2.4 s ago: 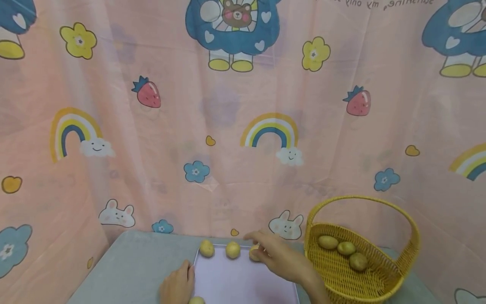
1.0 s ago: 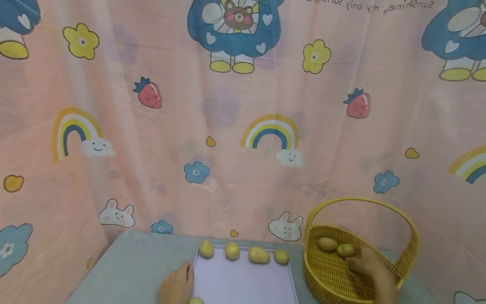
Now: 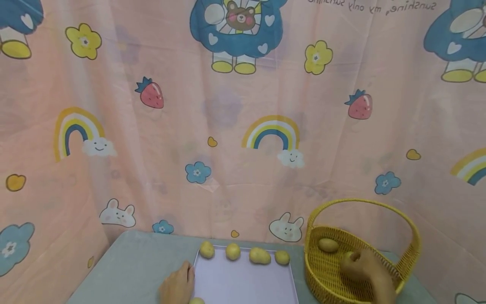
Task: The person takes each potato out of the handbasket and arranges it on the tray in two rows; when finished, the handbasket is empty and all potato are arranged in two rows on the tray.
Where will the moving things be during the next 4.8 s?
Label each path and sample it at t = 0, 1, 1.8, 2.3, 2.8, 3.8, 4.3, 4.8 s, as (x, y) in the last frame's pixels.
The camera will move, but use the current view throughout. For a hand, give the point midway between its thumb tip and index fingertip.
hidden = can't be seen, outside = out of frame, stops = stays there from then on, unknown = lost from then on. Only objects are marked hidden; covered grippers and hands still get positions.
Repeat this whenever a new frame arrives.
brownish round potato: (349, 265) (319, 247) (256, 262) (226, 299) (227, 303) stops
right hand: (353, 263) (322, 243) (260, 263) (231, 298) outside outside outside (241, 292)

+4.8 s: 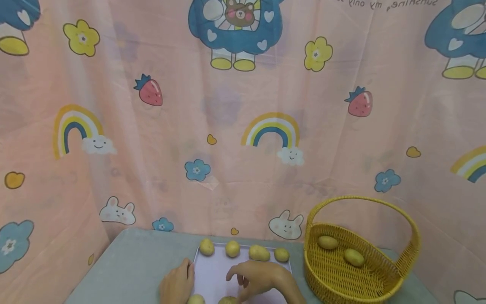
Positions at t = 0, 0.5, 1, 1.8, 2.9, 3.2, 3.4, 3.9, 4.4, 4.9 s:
oval yellow potato: (354, 257) (354, 257) (354, 257) (348, 259) (339, 267) (319, 273) (306, 275) (268, 297) (259, 303) (260, 303)
right hand: (241, 289) (297, 249) (342, 233) (353, 256) (344, 266) (324, 273) (309, 278) (277, 301) outside (264, 302)

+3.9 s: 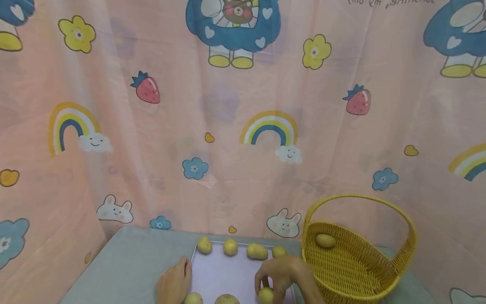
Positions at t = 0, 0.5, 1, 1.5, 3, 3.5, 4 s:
oval yellow potato: (266, 296) (257, 301) stops
right hand: (275, 299) outside (262, 301) (269, 276) (328, 241) (330, 248) unknown

